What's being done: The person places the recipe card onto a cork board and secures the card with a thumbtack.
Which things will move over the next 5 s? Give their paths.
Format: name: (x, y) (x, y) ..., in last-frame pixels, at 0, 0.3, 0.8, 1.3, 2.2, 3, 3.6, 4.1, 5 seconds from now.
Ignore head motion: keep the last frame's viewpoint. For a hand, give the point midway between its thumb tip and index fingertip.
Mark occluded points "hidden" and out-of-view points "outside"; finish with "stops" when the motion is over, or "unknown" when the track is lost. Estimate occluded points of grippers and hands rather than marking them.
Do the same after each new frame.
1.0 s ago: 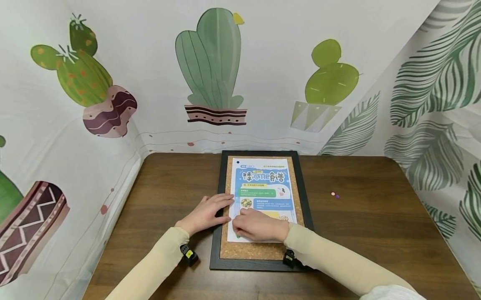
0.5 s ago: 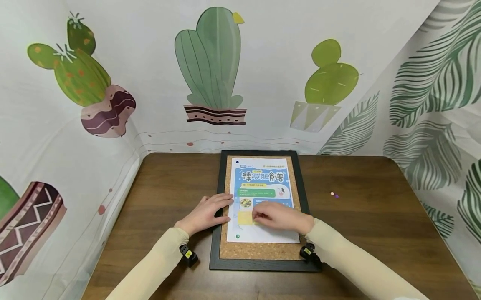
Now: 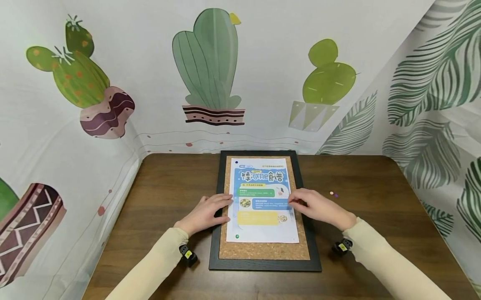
purple thumbtack: (336, 196) (336, 196) (336, 196) (336, 196) (335, 196) (336, 196) (330, 189) (316, 178) (298, 168)
right hand: (291, 206) (309, 204) (327, 201) (339, 199) (339, 196) (338, 196) (332, 187) (318, 178) (300, 168)

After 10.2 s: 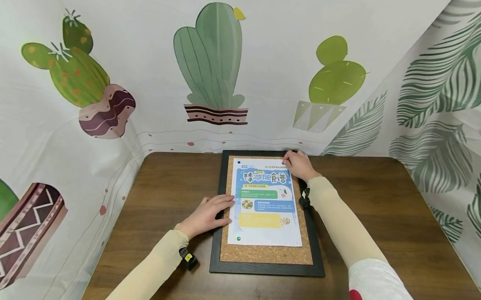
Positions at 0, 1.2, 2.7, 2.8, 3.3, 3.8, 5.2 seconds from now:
right hand: (286, 162) (290, 160) (326, 181) (329, 183) (338, 193) stops

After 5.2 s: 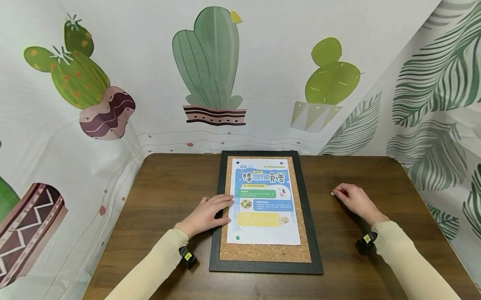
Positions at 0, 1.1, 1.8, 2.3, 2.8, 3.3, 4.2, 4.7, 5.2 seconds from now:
pale pink thumbtack: (332, 193) (327, 201) (323, 205) (319, 208) (314, 212) (309, 217) (300, 226) (294, 232) (292, 237)
right hand: (336, 194) (331, 201) (326, 206) (322, 209) (317, 213) (312, 217) (302, 227) (295, 232) (293, 240)

